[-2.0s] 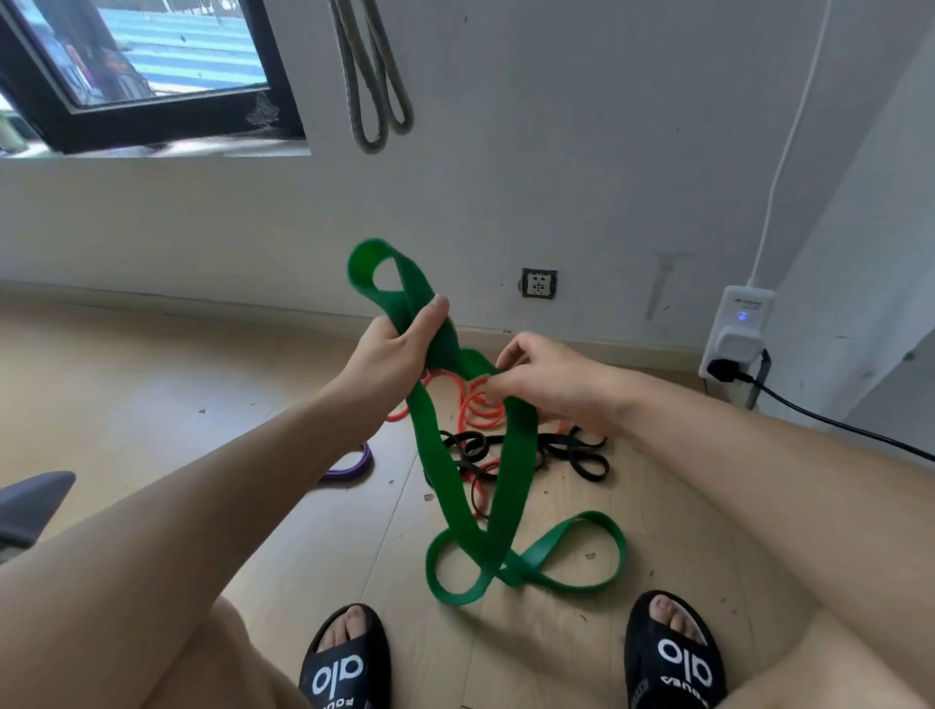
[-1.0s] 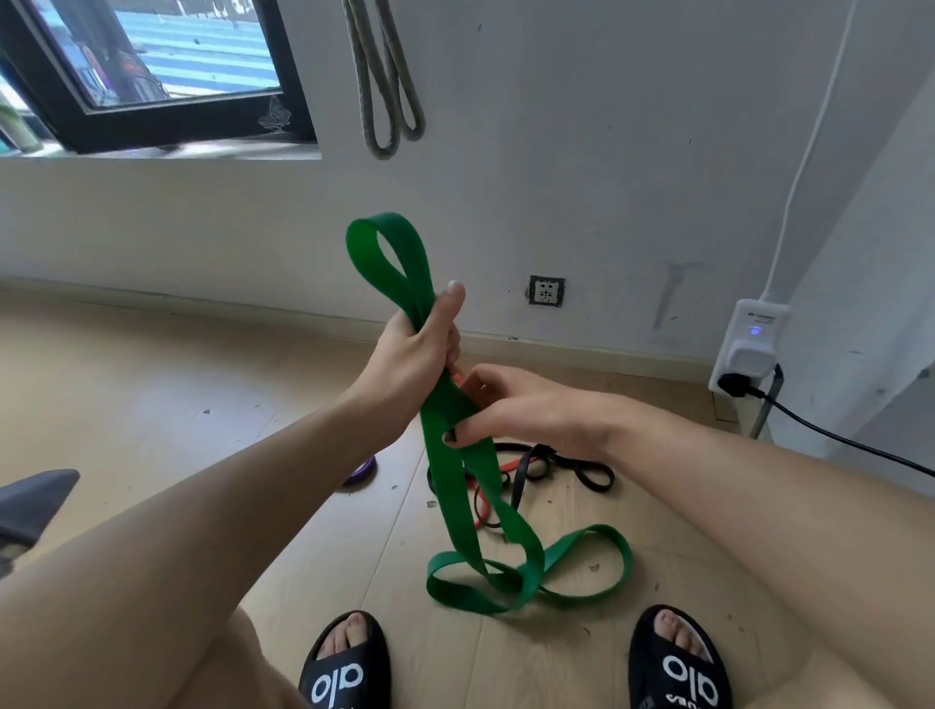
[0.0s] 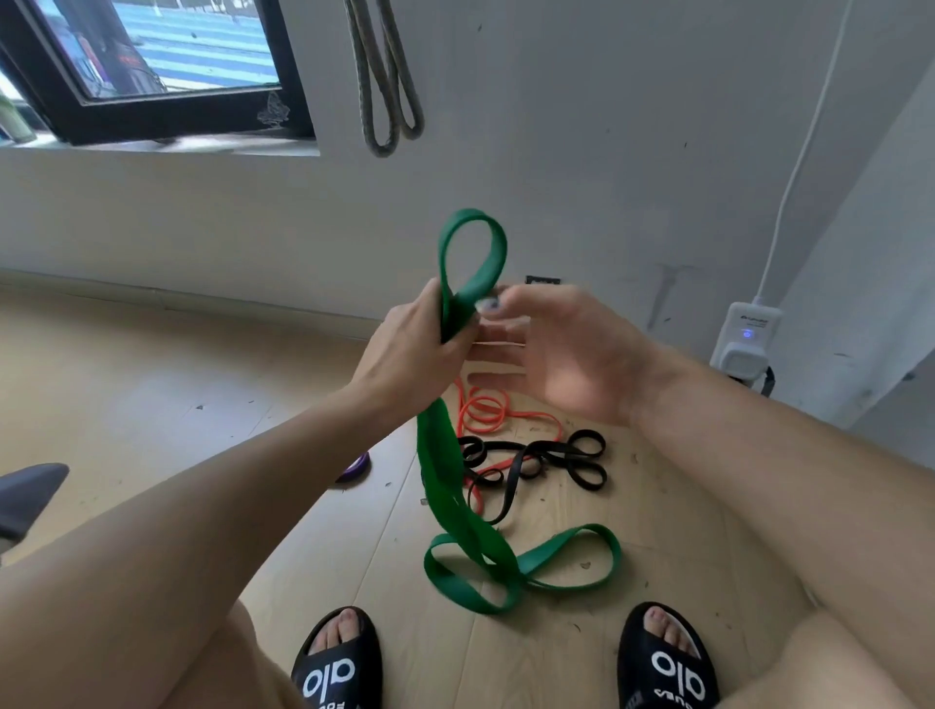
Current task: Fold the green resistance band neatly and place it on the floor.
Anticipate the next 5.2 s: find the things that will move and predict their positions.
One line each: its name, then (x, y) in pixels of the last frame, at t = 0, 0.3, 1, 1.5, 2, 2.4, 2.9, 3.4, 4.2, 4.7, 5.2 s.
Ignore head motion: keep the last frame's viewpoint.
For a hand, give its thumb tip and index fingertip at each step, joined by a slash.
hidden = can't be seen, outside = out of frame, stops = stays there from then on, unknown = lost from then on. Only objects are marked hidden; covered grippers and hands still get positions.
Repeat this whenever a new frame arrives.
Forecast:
green resistance band: (450, 490) (454, 488) (452, 450) (448, 472) (413, 459) (441, 439) (417, 438) (438, 409) (473, 350) (458, 404) (478, 321)
left hand: (471, 313)/(458, 316) (486, 347)/(463, 338) (480, 365)/(454, 355) (501, 380)/(487, 370) (488, 380)/(453, 377) (466, 385)/(466, 373) (468, 379)/(459, 363) (461, 353)/(444, 349) (469, 377)/(450, 368) (466, 324)/(470, 313) (441, 379)/(435, 374)
right hand: (470, 320)/(449, 319) (492, 300)/(480, 322) (594, 304)/(598, 302) (454, 296)/(470, 334) (532, 268)/(549, 301) (460, 302)/(480, 353) (444, 298)/(489, 340) (500, 306)/(510, 348) (518, 239)/(531, 266) (469, 277)/(457, 335) (552, 240)/(577, 284)

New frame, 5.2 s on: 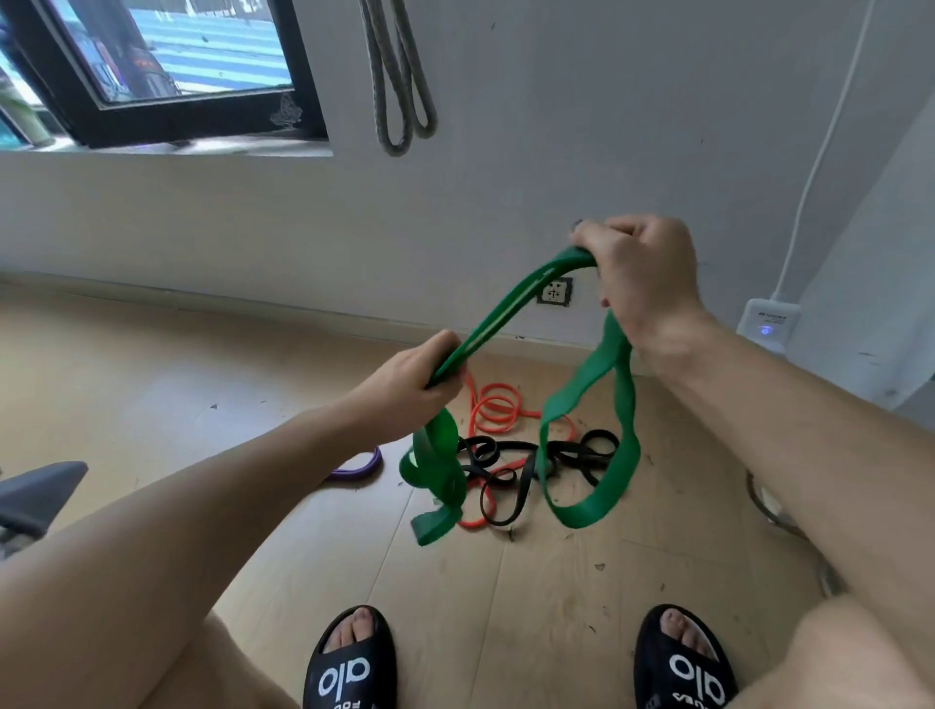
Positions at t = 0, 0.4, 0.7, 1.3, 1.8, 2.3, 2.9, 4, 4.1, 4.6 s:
green resistance band: (497, 319) (491, 418) (480, 357) (488, 344) (506, 334) (555, 419) (535, 377) (564, 336) (563, 337) (558, 346)
left hand: (459, 378)/(452, 373) (507, 369)/(514, 355) (486, 382)/(461, 376) (512, 373)/(491, 370) (498, 390)/(486, 374) (486, 410)/(497, 369) (477, 433)/(475, 418) (411, 438)/(397, 424) (407, 407)/(391, 405) (400, 465)/(403, 449)
right hand: (572, 236)/(598, 281) (478, 283)/(471, 335) (465, 313)/(500, 344) (491, 301)/(495, 369) (501, 301)/(535, 336) (481, 342)/(515, 362) (475, 336)/(551, 363) (572, 329)/(610, 327) (575, 329)/(603, 328) (570, 336)/(602, 339)

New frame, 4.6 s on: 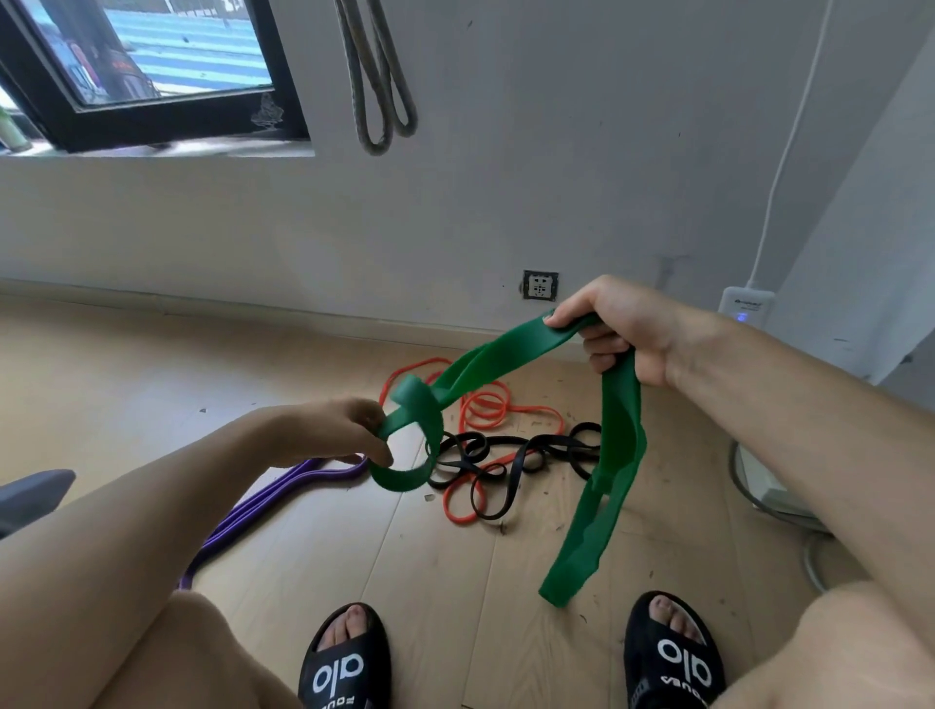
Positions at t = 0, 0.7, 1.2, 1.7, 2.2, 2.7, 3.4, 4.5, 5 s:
green resistance band: (538, 339) (534, 359) (531, 354) (528, 345) (560, 436) (508, 364) (491, 356) (466, 408) (474, 411)
left hand: (386, 461)/(388, 446) (333, 413)/(329, 415) (364, 449)/(353, 419) (330, 445)/(329, 440) (511, 439)/(509, 366) (500, 395)/(482, 380) (414, 444)/(422, 413) (467, 379)/(471, 350) (482, 404)/(479, 350)
right hand: (549, 330)/(577, 331) (543, 350)/(566, 338) (543, 342)/(566, 330) (542, 339)/(568, 326) (482, 360)/(515, 365) (476, 339)/(513, 362) (505, 375)/(486, 340) (457, 351)/(438, 295) (474, 333)/(458, 278)

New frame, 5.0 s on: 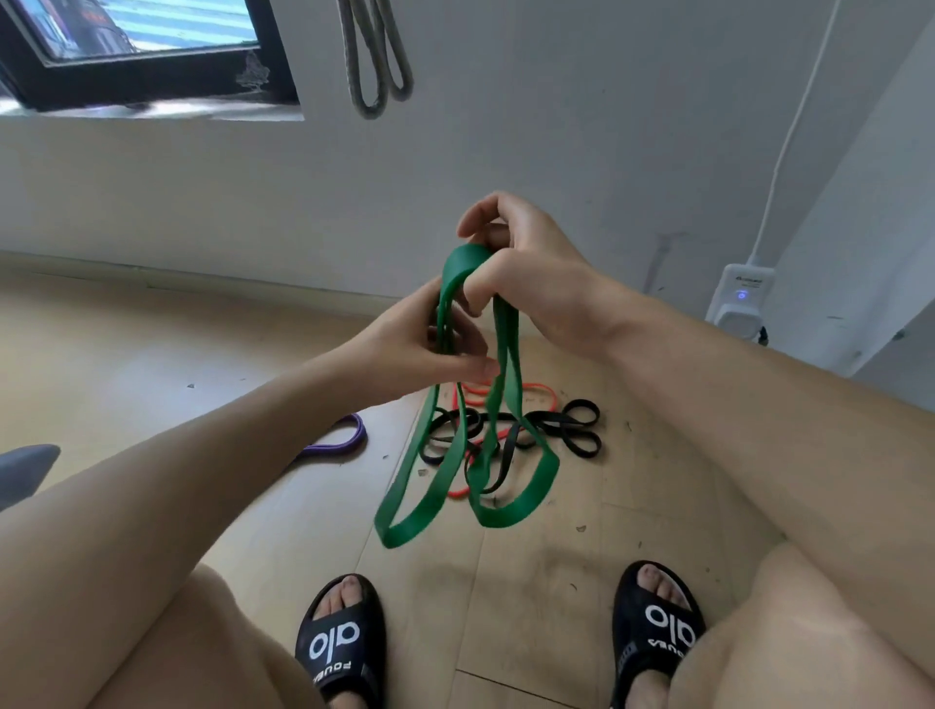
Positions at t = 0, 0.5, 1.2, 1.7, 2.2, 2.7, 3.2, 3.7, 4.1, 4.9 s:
green resistance band: (475, 380) (475, 381) (466, 374) (465, 365) (467, 376) (461, 367) (458, 365) (474, 340) (499, 312) (462, 295)
left hand: (483, 374)/(480, 319) (518, 350)/(499, 311) (506, 346)/(485, 313) (503, 347)/(479, 310) (495, 351)/(484, 313) (497, 366)/(480, 330) (501, 369)/(489, 333) (515, 376)/(479, 364) (475, 369)/(456, 349) (462, 398)/(454, 360)
right hand: (476, 301)/(461, 242) (458, 269)/(459, 211) (458, 264)/(462, 210) (448, 266)/(453, 209) (452, 262)/(454, 207) (456, 255)/(466, 197) (439, 254)/(448, 200) (476, 234)/(482, 180) (625, 245)/(643, 207) (491, 298)/(464, 262)

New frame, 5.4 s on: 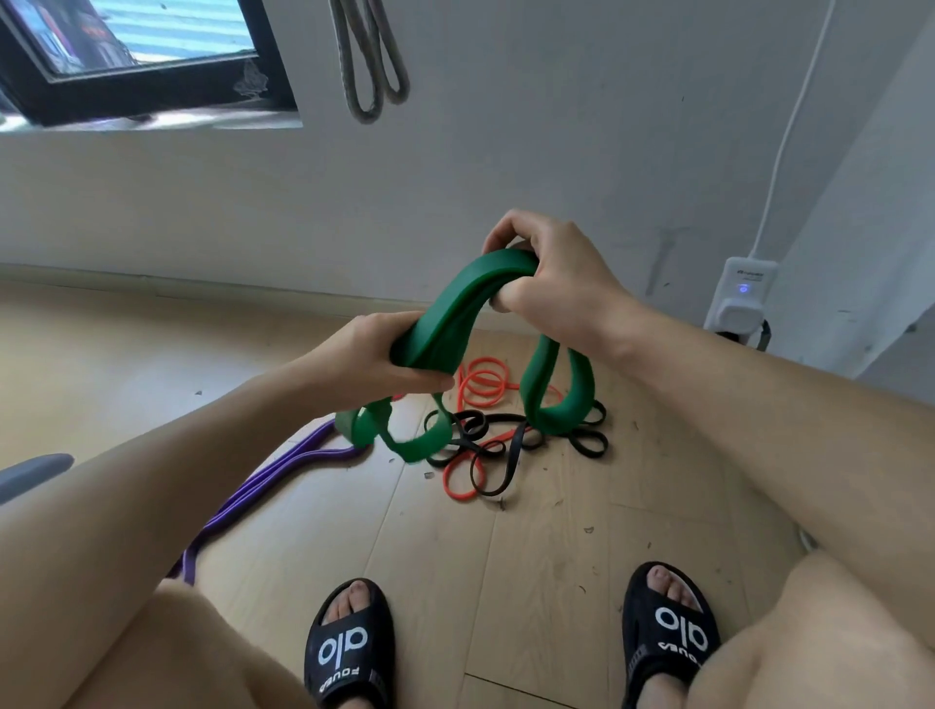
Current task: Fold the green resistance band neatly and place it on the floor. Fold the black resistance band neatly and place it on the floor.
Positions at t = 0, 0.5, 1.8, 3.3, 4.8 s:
green resistance band: (460, 300) (449, 305) (273, 529) (276, 518) (379, 495)
black resistance band: (516, 439) (516, 439) (516, 439) (516, 439) (533, 363)
left hand: (454, 383)/(445, 360) (452, 394)/(437, 376) (242, 579)/(246, 579) (211, 598)/(194, 599) (514, 355)/(498, 299)
right hand: (502, 297)/(487, 269) (488, 299)/(479, 271) (359, 485)/(350, 481) (362, 464)/(357, 456) (488, 256)/(498, 279)

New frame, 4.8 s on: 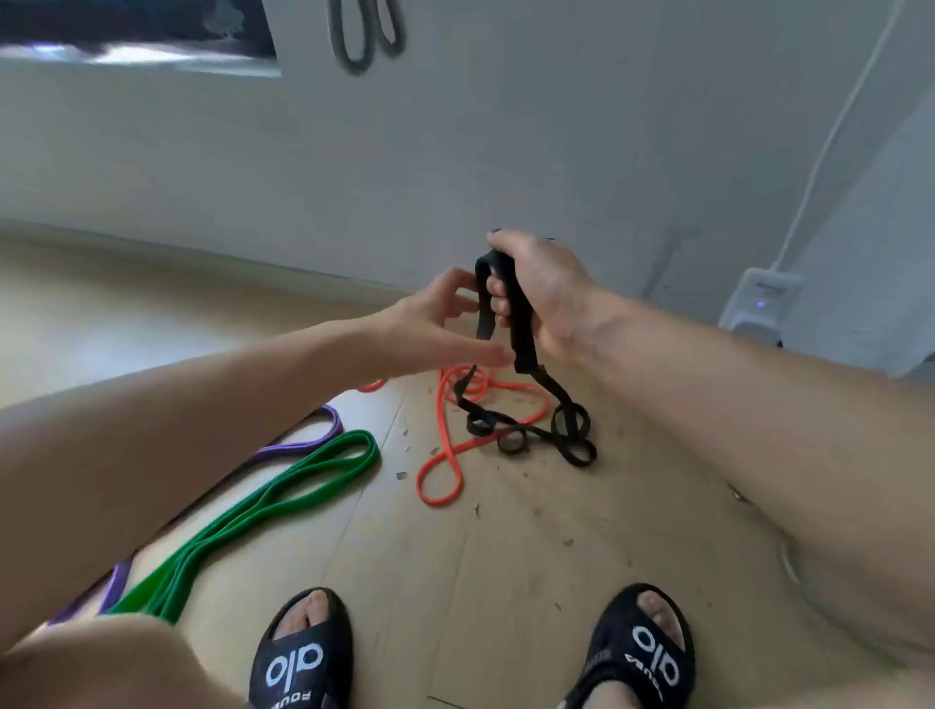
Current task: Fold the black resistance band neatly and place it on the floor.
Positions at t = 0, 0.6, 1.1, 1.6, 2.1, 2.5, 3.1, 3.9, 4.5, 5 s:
black resistance band: (523, 363) (579, 418) (611, 413) (547, 394) (503, 389) (489, 421) (518, 408) (492, 426) (472, 431) (475, 446)
left hand: (512, 362)/(495, 292) (582, 339)/(577, 315) (597, 352)/(582, 309) (566, 321)/(560, 273) (535, 313)/(507, 310) (537, 340)/(498, 323) (557, 352)/(527, 318) (499, 364)/(515, 345) (521, 326)/(533, 321) (544, 319)/(549, 345)
right hand: (487, 241)/(499, 269) (565, 218)/(569, 260) (597, 224)/(592, 264) (546, 216)/(528, 244) (583, 177)/(599, 216) (619, 240)/(612, 208) (559, 189)/(570, 238) (581, 236)/(605, 270) (586, 239)/(617, 271) (543, 245)/(526, 278)

